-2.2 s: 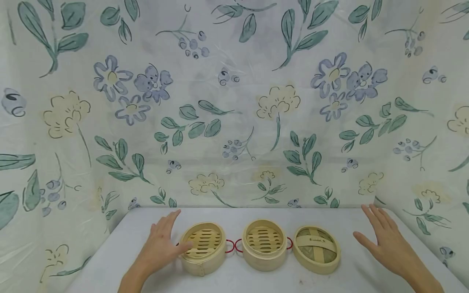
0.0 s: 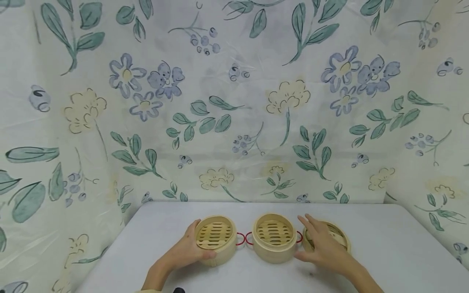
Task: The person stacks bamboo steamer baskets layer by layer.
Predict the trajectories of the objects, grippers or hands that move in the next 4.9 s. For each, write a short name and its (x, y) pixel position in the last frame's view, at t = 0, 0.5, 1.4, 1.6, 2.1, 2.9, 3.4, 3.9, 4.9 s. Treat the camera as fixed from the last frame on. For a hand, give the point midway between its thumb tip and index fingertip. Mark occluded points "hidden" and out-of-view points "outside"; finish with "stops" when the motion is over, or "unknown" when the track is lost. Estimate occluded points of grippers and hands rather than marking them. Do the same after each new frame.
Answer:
bamboo steamer basket with red handles: (275, 238) (275, 238) (275, 237) (274, 237) (275, 237) (272, 229) (262, 224) (246, 226) (229, 227)
left hand: (197, 232) (198, 232) (196, 232) (196, 232) (197, 231) (205, 232) (211, 233) (214, 233) (215, 234)
right hand: (283, 232) (267, 230) (266, 234) (266, 233) (267, 231) (265, 223) (254, 217) (239, 219) (224, 221)

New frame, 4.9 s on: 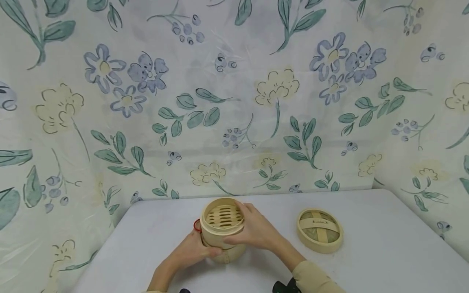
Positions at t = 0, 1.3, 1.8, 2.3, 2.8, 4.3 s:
right hand: (217, 217) (218, 218) (233, 215) (237, 216) (240, 217) (294, 221)

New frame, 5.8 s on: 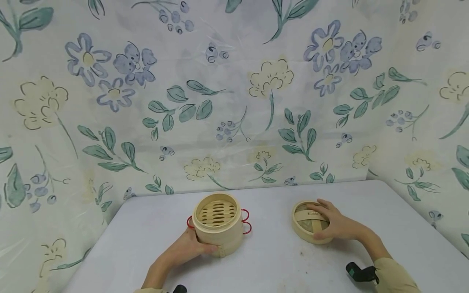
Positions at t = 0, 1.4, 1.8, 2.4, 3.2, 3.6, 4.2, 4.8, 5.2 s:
woven bamboo steamer lid: (314, 221) (291, 207) (277, 198) (257, 189) (221, 200) (214, 206) (212, 208) stops
right hand: (297, 219) (274, 205) (262, 196) (243, 186) (208, 197) (200, 203) (197, 205) stops

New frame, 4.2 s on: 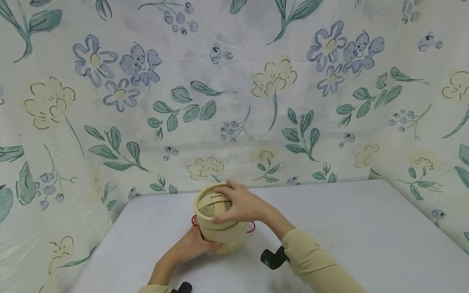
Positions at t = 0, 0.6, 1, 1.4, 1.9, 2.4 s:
right hand: (202, 204) (203, 206) (204, 206) (204, 206) (205, 205) (219, 200)

